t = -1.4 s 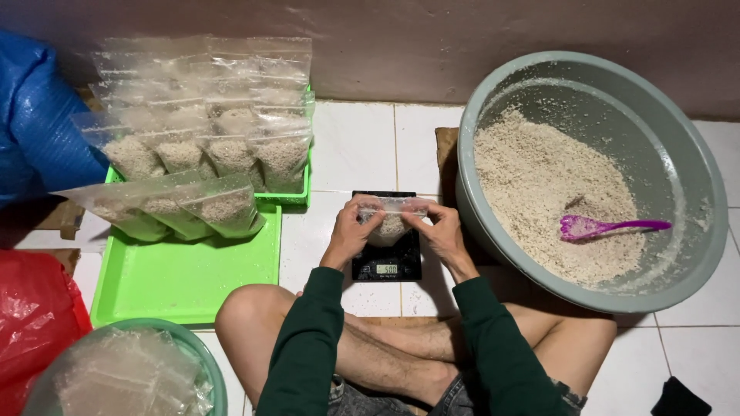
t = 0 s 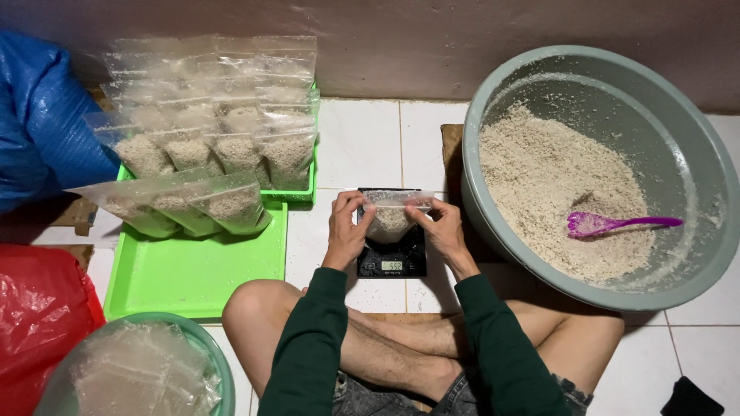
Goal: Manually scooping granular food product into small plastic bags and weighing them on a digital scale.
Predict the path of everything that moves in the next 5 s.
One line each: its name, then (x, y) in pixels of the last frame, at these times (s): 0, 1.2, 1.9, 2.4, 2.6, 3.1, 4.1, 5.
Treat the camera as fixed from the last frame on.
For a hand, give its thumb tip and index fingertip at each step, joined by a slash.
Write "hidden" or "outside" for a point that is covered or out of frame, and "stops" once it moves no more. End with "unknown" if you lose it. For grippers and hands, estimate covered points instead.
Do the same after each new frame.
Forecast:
filled clear zip bag of grains: (391, 218) (375, 220) (137, 249) (130, 243) (141, 234) (125, 234) stops
clear plastic zip bag: hidden hidden hidden hidden hidden hidden (171, 287) (408, 263)
left hand: (374, 209)/(371, 208) (397, 239)/(348, 188) (178, 262)/(103, 240) (152, 254)/(81, 238) (170, 244)/(92, 267) (152, 275)/(125, 273) (222, 316)/(87, 278) (417, 308)/(413, 218)
right hand: (406, 210)/(408, 205) (395, 212)/(394, 212) (412, 276)/(428, 243) (422, 269)/(429, 248) (424, 263)/(428, 245) (443, 245)/(445, 234) (416, 266)/(414, 256) (402, 313)/(413, 243)

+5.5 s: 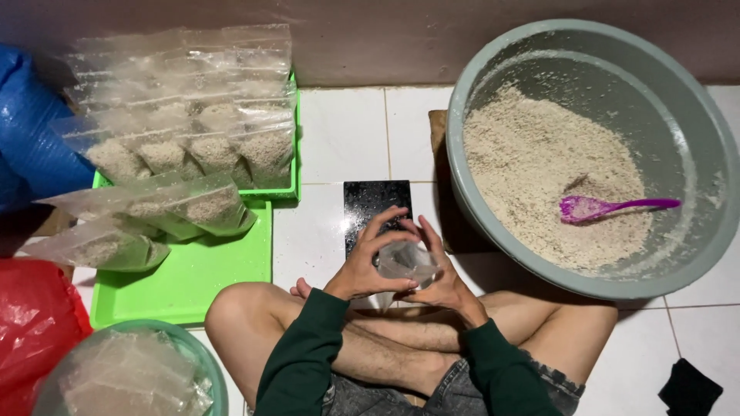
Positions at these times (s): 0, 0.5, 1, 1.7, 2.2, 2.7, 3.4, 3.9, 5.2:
clear plastic zip bag: (405, 266) (416, 259) (408, 282) (415, 288) (423, 285) (432, 289) (432, 276) (428, 270) (383, 250)
left hand: (418, 287)/(418, 239) (370, 222)/(373, 211) (378, 234)/(384, 236) (375, 228)/(383, 236) (379, 231)/(391, 228) (391, 245)/(400, 245) (389, 245)/(397, 238) (390, 254)/(391, 251) (405, 281)/(389, 202)
right hand: (396, 297)/(420, 215) (392, 277)/(416, 222) (388, 302)/(400, 239) (402, 306)/(406, 250) (406, 302)/(414, 253) (410, 302)/(425, 251) (409, 285)/(433, 242) (406, 286)/(431, 237) (380, 295)/(388, 230)

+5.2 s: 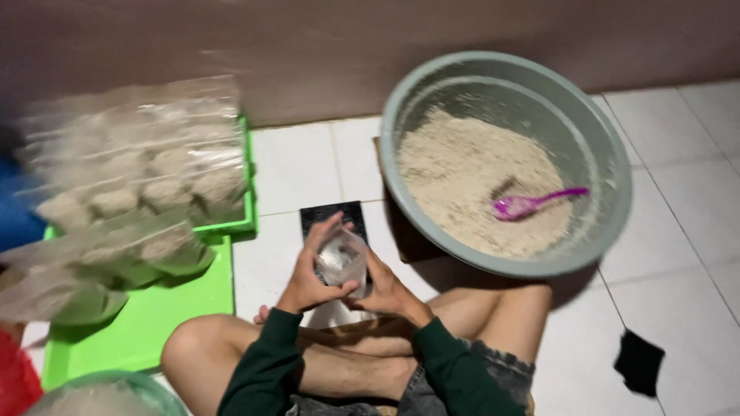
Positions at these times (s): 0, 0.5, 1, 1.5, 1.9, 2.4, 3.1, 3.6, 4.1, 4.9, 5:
clear plastic zip bag: (341, 261) (492, 187) (476, 188) stops
purple plastic scoop: (530, 203) (530, 203) (529, 210) (542, 177) (522, 201) (545, 214) (532, 177) (527, 178) (519, 175) (556, 181) (558, 201)
left hand: (362, 286)/(340, 215) (525, 227)/(504, 136) (494, 216)/(468, 152) (498, 214)/(468, 146) (498, 212)/(463, 141) (490, 218)/(464, 147) (488, 216)/(464, 151) (488, 215)/(462, 159) stops
right hand: (345, 305)/(345, 243) (489, 240)/(492, 158) (560, 201)/(557, 198) (560, 183)/(562, 187) (537, 200)/(553, 211) (570, 221)/(567, 234) (566, 189)/(553, 199) (557, 195)/(556, 194) (549, 193)/(558, 197) (577, 194)/(597, 206) (580, 204)/(585, 211)

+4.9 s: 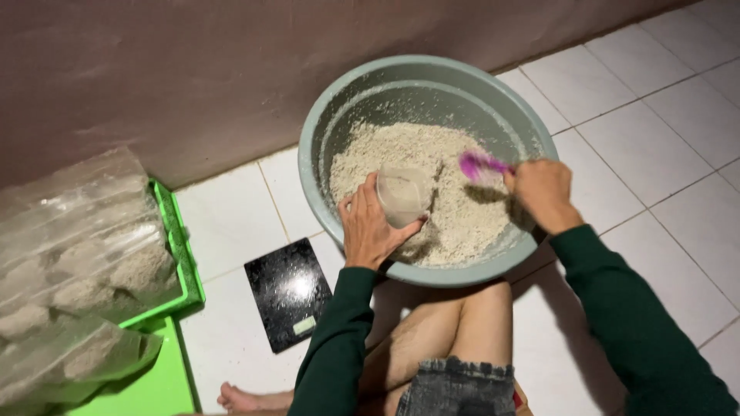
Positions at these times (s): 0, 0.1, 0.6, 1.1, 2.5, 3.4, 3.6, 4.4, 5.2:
purple plastic scoop: (483, 165) (493, 182) (465, 204) (473, 199) (436, 178) (466, 139) (487, 165) (469, 204) (470, 170)
right hand: (502, 175)/(524, 181) (511, 181)/(517, 186) (486, 202)/(494, 210) (497, 204)/(500, 215) (464, 191)/(473, 190) (489, 155)/(491, 153) (507, 164)/(508, 170) (495, 204)/(500, 215) (501, 181)/(493, 183)

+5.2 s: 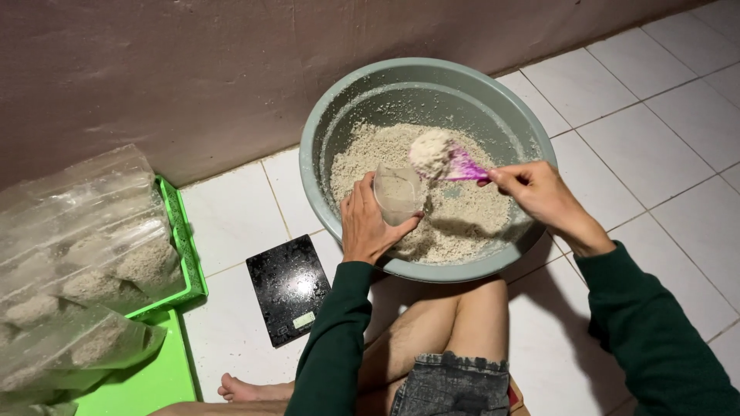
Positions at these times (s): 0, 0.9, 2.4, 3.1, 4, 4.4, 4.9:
purple plastic scoop: (464, 169) (432, 176) (449, 173) (473, 207) (439, 177) (433, 177) (426, 178)
right hand: (494, 179)/(487, 181) (460, 189)/(462, 186) (468, 178)/(477, 180) (493, 206)/(491, 212) (460, 185)/(456, 185) (456, 188)/(458, 184) (451, 189)/(459, 189)

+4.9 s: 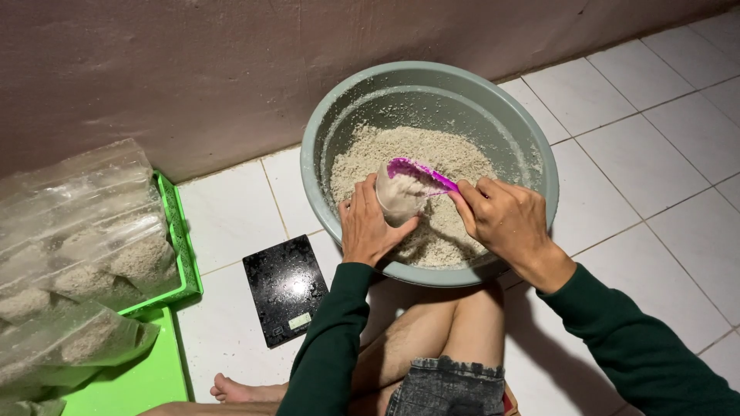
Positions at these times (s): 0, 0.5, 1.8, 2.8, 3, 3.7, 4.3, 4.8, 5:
purple plastic scoop: (432, 177) (430, 182) (472, 211) (461, 170) (446, 174) (434, 175) (435, 175) (493, 180) (474, 186)
right hand: (458, 189)/(465, 189) (457, 191)/(461, 187) (486, 209)/(491, 212) (486, 179)/(481, 177) (472, 185)/(467, 181) (462, 187)/(463, 186) (470, 186)/(475, 186) (516, 178)/(519, 185) (496, 175)/(499, 183)

